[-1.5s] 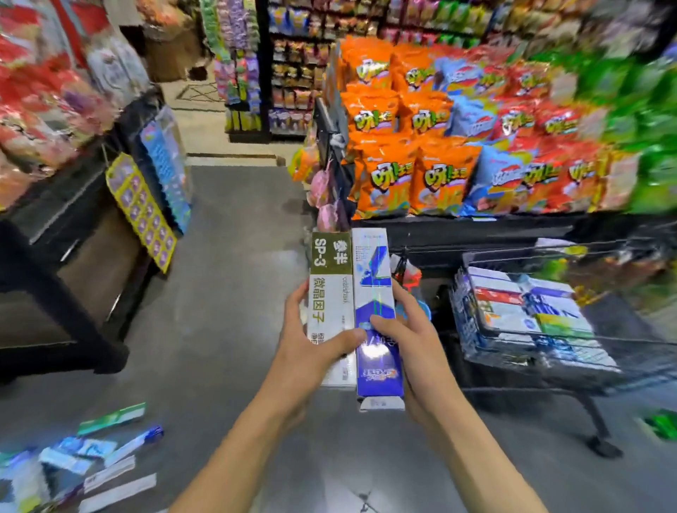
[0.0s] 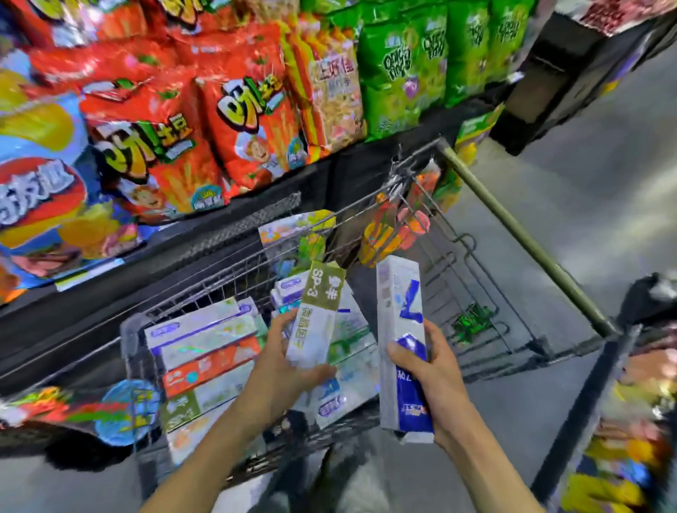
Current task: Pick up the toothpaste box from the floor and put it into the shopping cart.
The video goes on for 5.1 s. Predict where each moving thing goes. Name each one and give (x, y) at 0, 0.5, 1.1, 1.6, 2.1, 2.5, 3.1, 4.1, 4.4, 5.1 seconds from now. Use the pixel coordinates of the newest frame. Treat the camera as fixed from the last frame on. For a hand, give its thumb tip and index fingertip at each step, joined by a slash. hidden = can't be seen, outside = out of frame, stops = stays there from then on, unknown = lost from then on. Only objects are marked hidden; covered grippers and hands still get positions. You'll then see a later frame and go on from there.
olive and white SP-3 toothpaste box: (313, 326) (318, 293) (326, 292) (322, 292) (322, 291) (322, 291) (322, 291) hidden hidden hidden
blue and white Crest 7 toothpaste box: (405, 347) (376, 289) (363, 304) (349, 320) (324, 313) (323, 313) hidden hidden hidden hidden
left hand: (334, 369)/(307, 311) (322, 320)/(309, 300) (317, 306)/(311, 283) (310, 304)/(299, 287) (296, 312)/(290, 300) (292, 325)/(280, 311) (176, 390)/(145, 379) unknown
right hand: (378, 354)/(399, 321) (363, 292)/(369, 278) (355, 304)/(359, 297) (336, 315)/(348, 311) (321, 313)/(330, 316) (332, 314)/(345, 313) (231, 356)/(226, 324) unknown

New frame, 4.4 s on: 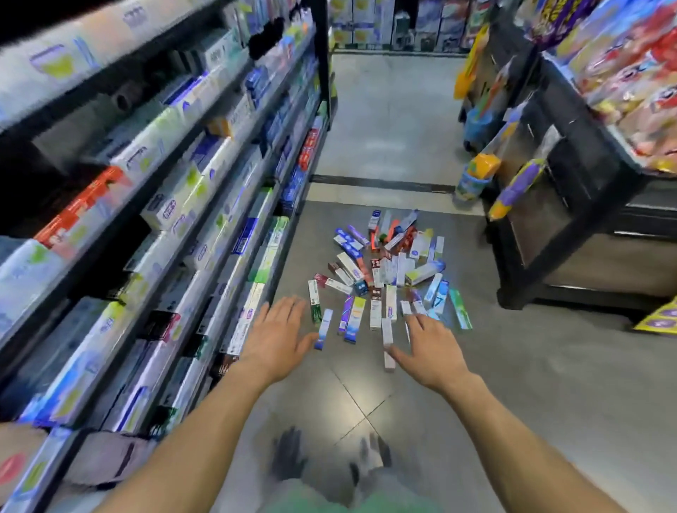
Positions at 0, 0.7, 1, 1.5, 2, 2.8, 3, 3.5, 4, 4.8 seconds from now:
green and white SP-2 toothpaste box: (314, 300) (314, 300) (314, 300) (315, 299) (306, 305) (301, 311) (306, 297) (324, 191) (377, 125) outside
light blue Crest toothpaste box: (324, 329) (324, 329) (324, 329) (324, 329) (324, 329) (324, 312) (326, 297) (360, 206) (422, 152) outside
left hand: (317, 328)/(301, 295) (307, 271)/(297, 271) (312, 296)/(304, 291) (319, 301)/(312, 295) (307, 307)/(306, 307) (300, 313)/(300, 312) (307, 297)/(305, 297) (331, 188)/(327, 193) (381, 122)/(386, 130) outside
right hand: (387, 344)/(407, 317) (341, 274)/(352, 266) (335, 301)/(345, 296) (333, 312)/(342, 306) (324, 317)/(330, 311) (318, 308)/(325, 307) (318, 293)/(326, 291) (351, 200)/(358, 195) (411, 137)/(430, 137) unknown

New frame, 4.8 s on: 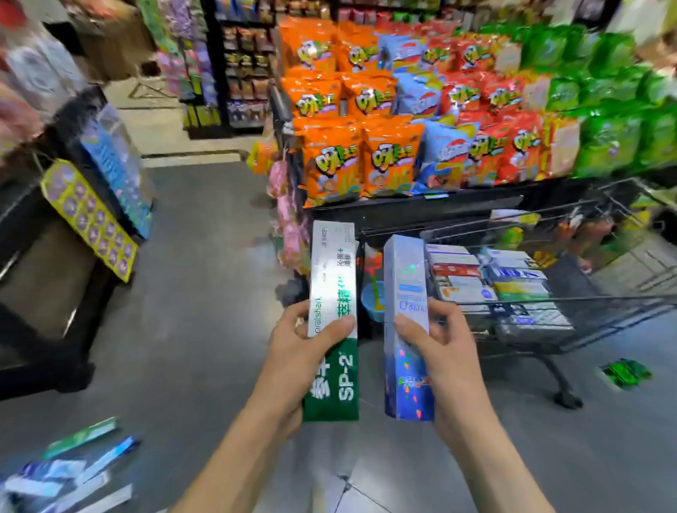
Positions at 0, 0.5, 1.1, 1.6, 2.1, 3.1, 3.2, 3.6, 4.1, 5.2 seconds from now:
green and white SP-2 toothpaste box: (333, 319) (555, 278) (578, 235) (557, 252) (527, 281) (520, 277) (520, 277) hidden hidden hidden
light blue Crest toothpaste box: (407, 327) (640, 302) (648, 243) (609, 247) (576, 261) (524, 293) (523, 289) hidden hidden hidden
left hand: (362, 326)/(332, 308) (586, 294)/(543, 276) (588, 250)/(572, 230) (560, 262)/(545, 255) (521, 290)/(516, 277) (497, 277)/(481, 273) (499, 273)/(481, 270) (478, 260)/(450, 261) (392, 405)/(347, 431) outside
right hand: (396, 322)/(411, 306) (628, 293)/(633, 293) (639, 243)/(643, 239) (602, 248)/(603, 241) (569, 264)/(569, 259) (544, 296)/(533, 288) (543, 294)/(533, 285) (496, 255)/(482, 250) (392, 322)/(366, 312) outside

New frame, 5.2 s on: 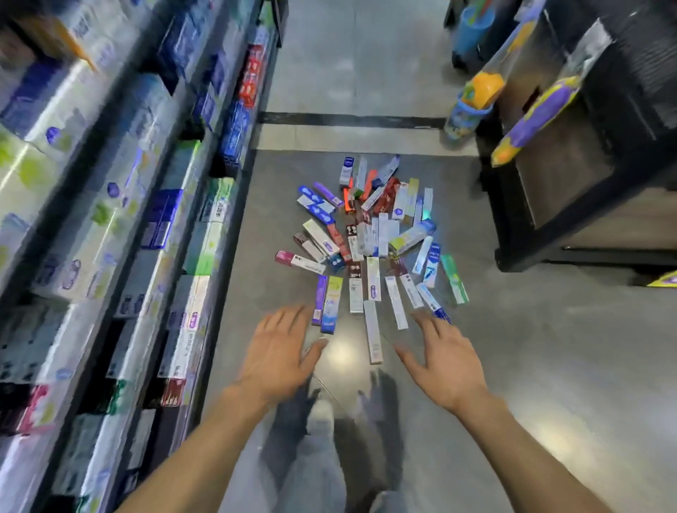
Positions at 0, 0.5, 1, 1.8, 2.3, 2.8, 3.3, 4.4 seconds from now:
yellow and blue lemon Crest toothpaste box: (331, 305) (331, 305) (331, 305) (337, 315) (341, 295) (403, 115) hidden hidden
pale pink and white tea toothpaste box: (372, 331) (372, 331) (373, 331) (365, 328) (372, 307) (504, 167) hidden hidden
left hand: (322, 340)/(308, 317) (330, 329)/(323, 315) (334, 322)/(326, 311) (343, 320)/(330, 316) (350, 295)/(341, 291) (451, 123)/(399, 124) unknown
right hand: (399, 343)/(414, 317) (365, 338)/(376, 324) (362, 331)/(376, 324) (365, 322)/(365, 323) (368, 301)/(368, 294) (486, 139)/(468, 134) unknown

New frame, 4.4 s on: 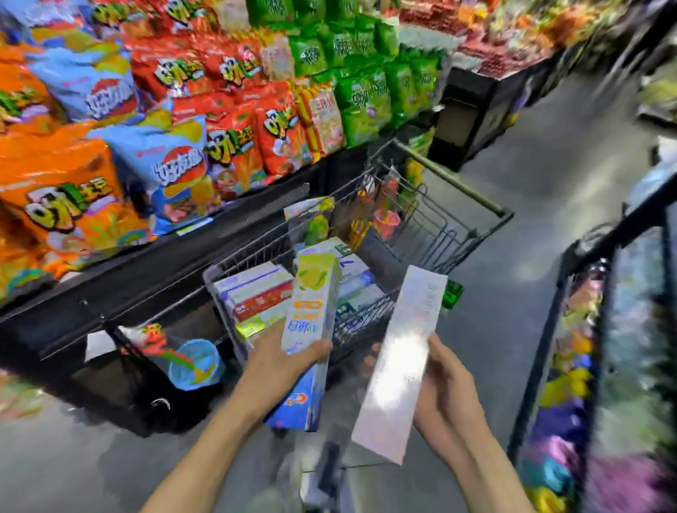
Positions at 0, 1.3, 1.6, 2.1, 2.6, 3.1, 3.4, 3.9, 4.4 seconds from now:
yellow and blue lemon Crest toothpaste box: (306, 336) (366, 277) (362, 268) (361, 271) (361, 271) (361, 271) hidden hidden hidden
pale pink and white tea toothpaste box: (401, 363) (401, 245) (390, 236) (374, 298) (364, 308) (354, 300) hidden hidden hidden
left hand: (327, 344)/(320, 334) (365, 299)/(351, 293) (346, 291)/(329, 287) (331, 303)/(314, 305) (329, 303)/(312, 305) (303, 324)/(283, 330) outside outside unknown
right hand: (420, 330)/(389, 331) (406, 228)/(394, 245) (389, 229)/(380, 242) (382, 300)/(369, 297) (376, 312)/(358, 301) (331, 293)/(324, 279) (216, 415)/(213, 386) outside unknown

